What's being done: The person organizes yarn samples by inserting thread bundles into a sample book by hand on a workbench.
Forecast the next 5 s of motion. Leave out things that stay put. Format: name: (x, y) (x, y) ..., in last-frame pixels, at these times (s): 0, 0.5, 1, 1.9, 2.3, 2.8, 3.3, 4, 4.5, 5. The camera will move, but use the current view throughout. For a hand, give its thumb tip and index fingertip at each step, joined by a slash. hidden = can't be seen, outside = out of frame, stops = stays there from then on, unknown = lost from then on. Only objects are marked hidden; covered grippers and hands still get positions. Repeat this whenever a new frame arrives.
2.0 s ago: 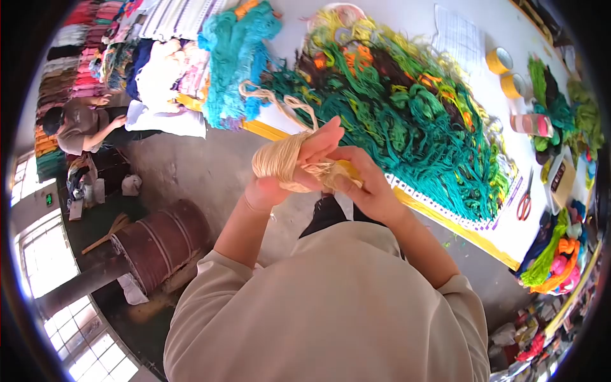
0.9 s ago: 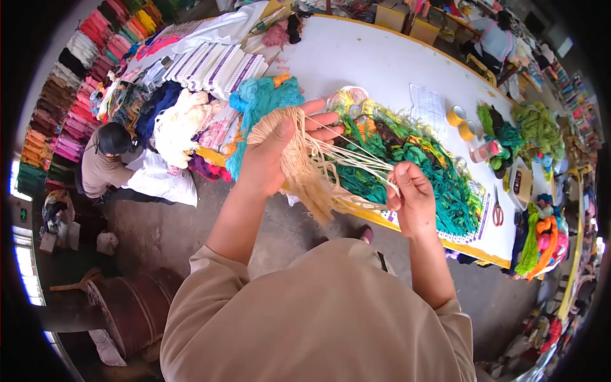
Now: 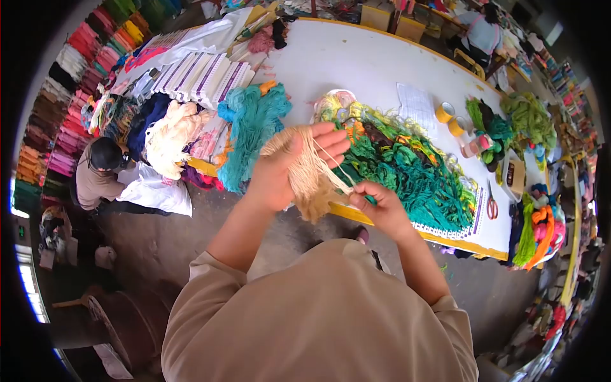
beige thread bundle: (305, 164) (330, 167) (345, 171) (347, 175) (341, 175) (336, 175) (330, 183) (284, 195) (257, 189) (364, 209)
thin beige thread strands: hidden hidden hidden hidden hidden hidden hidden (429, 233) (467, 257) hidden
left hand: (296, 132)/(332, 125) (340, 155)/(362, 151) (363, 162)/(379, 158) (363, 168)/(384, 163) (359, 170)/(373, 169) (356, 171)/(372, 168) (354, 181)/(370, 173) (221, 156)/(227, 154) (250, 168)/(258, 162) (389, 217)/(386, 218)
right hand: (354, 193)/(356, 192) (362, 182)/(362, 177) (374, 180)/(373, 174) (376, 186)/(374, 186) (378, 184)/(375, 181) (372, 181)/(368, 180) (364, 185)/(360, 182) (495, 240)/(493, 244) (502, 245)/(500, 244) (396, 214)/(396, 213)

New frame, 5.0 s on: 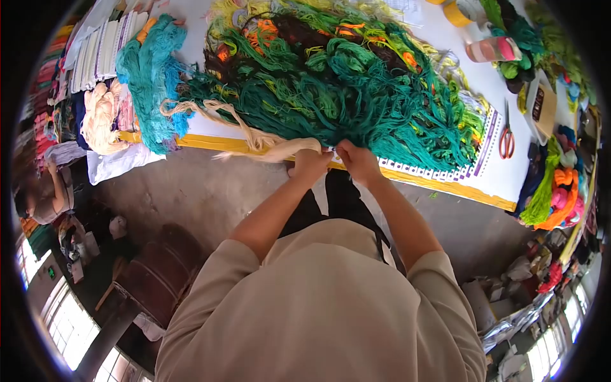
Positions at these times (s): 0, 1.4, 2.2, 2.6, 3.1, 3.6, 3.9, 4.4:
beige thread bundle: (291, 148) (308, 148) (200, 147) (214, 166) (162, 226) (143, 242) (143, 259) (152, 279)
thin beige thread strands: hidden (326, 160) (253, 135) (214, 108) stops
left hand: (331, 156)/(328, 157) (323, 157)/(329, 161) (180, 119)/(183, 124) (201, 143)/(223, 142) (151, 228)/(183, 206) (145, 241)/(169, 228) (145, 267)/(165, 253) (150, 288)/(174, 268)
right hand: (341, 153)/(343, 150) (334, 155)/(336, 151) (334, 158)/(341, 147) (321, 162)/(328, 147) (195, 231)/(198, 226) (177, 253)/(176, 251) (170, 270)/(170, 260) (176, 292)/(176, 289)

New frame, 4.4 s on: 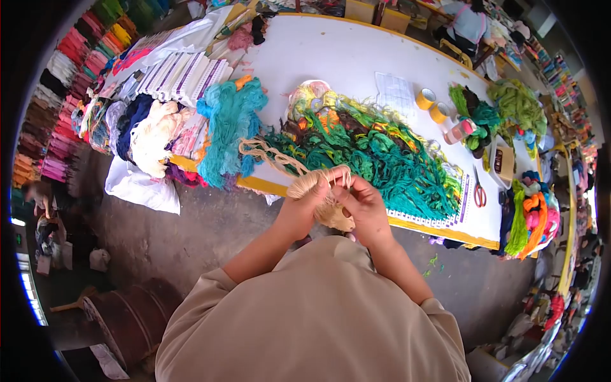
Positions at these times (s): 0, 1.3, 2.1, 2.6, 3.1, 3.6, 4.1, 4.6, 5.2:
beige thread bundle: (309, 186) (314, 189) (322, 185) (297, 194) (246, 177) (350, 197) (358, 200) (348, 191) (360, 189)
thin beige thread strands: hidden hidden hidden (407, 219) (447, 249) (416, 236) (385, 223) (356, 211) (365, 213)
left hand: (324, 177)/(343, 173) (329, 181)/(349, 176) (337, 177)/(351, 179) (251, 167)/(255, 171) (261, 171)/(271, 173) (376, 203)/(372, 207) (372, 206)/(369, 211) (362, 195)/(360, 196) (372, 196)/(371, 199)
right hand: (337, 189)/(336, 189) (345, 192)/(342, 190) (350, 190)/(350, 189) (465, 225)/(460, 226) (475, 234)/(472, 237) (380, 201)/(380, 202) (379, 201)/(380, 200) (379, 203)/(379, 201) (378, 206)/(380, 200)

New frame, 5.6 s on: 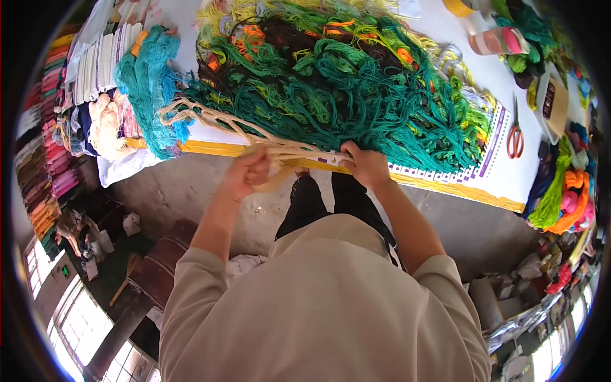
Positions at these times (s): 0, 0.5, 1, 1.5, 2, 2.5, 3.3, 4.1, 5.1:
beige thread bundle: (267, 167) (202, 156) (200, 252) (206, 289) (212, 303) (219, 307) (213, 304) (206, 299) (206, 304)
thin beige thread strands: (304, 153) (262, 129) (211, 126) stops
left hand: (257, 148)/(262, 156) (199, 144)/(214, 142) (190, 268)/(224, 233) (209, 312)/(238, 289) (213, 313)/(243, 307) (204, 308)/(240, 302) (207, 323)/(250, 301) (219, 307)/(233, 307) (206, 314)/(232, 315)
right hand: (343, 162)/(348, 151) (342, 166)/(345, 153) (239, 256)/(237, 246) (248, 296)/(249, 295) (255, 313)/(252, 306) (261, 316)/(262, 313) (246, 312)/(242, 302) (241, 314)/(240, 305) (241, 316)/(236, 302)

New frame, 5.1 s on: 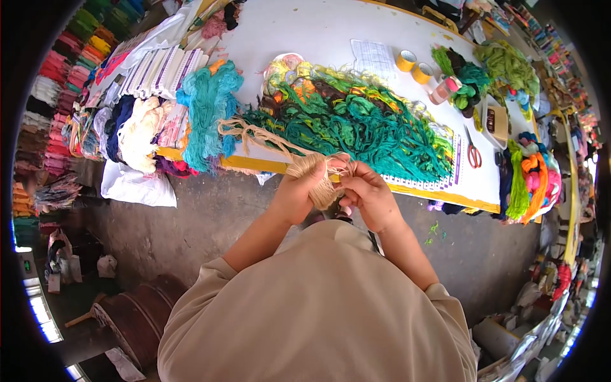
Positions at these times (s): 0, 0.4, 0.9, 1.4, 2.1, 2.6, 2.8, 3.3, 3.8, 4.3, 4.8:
beige thread bundle: (311, 172) (308, 179) (302, 168) (304, 180) (217, 182) (340, 177) (342, 175) (313, 165) (342, 170) (354, 166) (340, 159)
thin beige thread strands: hidden hidden hidden (405, 186) (461, 208) (438, 188) (425, 177) (392, 151) (382, 151) (375, 150) (370, 150)
left hand: (321, 163)/(342, 166) (319, 174)/(343, 172) (324, 164)/(335, 168) (258, 154)/(264, 157) (285, 174)/(297, 156) (368, 189)/(362, 182) (372, 189)/(361, 189) (331, 173)/(334, 164) (362, 173)/(358, 177) (367, 169)/(367, 173) (352, 159)/(351, 164)
right hand: (343, 179)/(338, 170) (334, 190)/(329, 175) (357, 181)/(354, 182) (469, 155)/(466, 160) (428, 198)/(428, 198) (366, 186)/(366, 185) (379, 188)/(381, 191) (441, 171)/(438, 174) (382, 167)/(382, 166) (372, 166)/(374, 164) (372, 168)/(372, 165)

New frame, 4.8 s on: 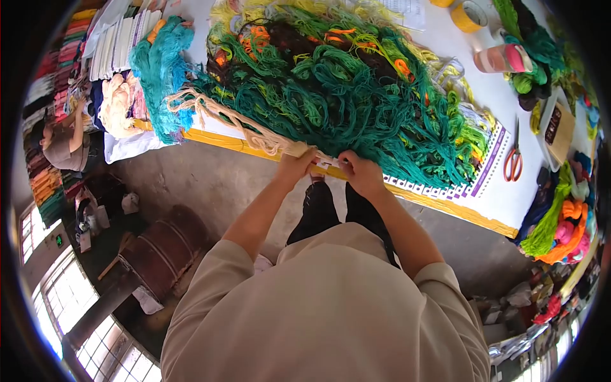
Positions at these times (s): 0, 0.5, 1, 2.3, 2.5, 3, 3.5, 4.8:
beige thread bundle: (297, 150) (324, 161) (287, 170) (197, 243) (188, 261) (187, 279) (200, 282) (215, 211)
thin beige thread strands: (327, 159) (335, 171) (317, 159) (196, 137) stops
left hand: (315, 150)/(314, 157) (334, 173)/(336, 176) (291, 153)/(296, 159) (198, 257)/(222, 239) (198, 276)/(216, 262) (198, 297)/(217, 289) (215, 298)/(230, 282) (158, 167)/(162, 170)
right hand: (344, 165)/(345, 160) (336, 170)/(339, 162) (339, 169)/(346, 159) (231, 253)/(233, 246) (225, 278)/(224, 273) (240, 299)/(240, 294) (235, 295)/(236, 291) (472, 245)/(468, 248)

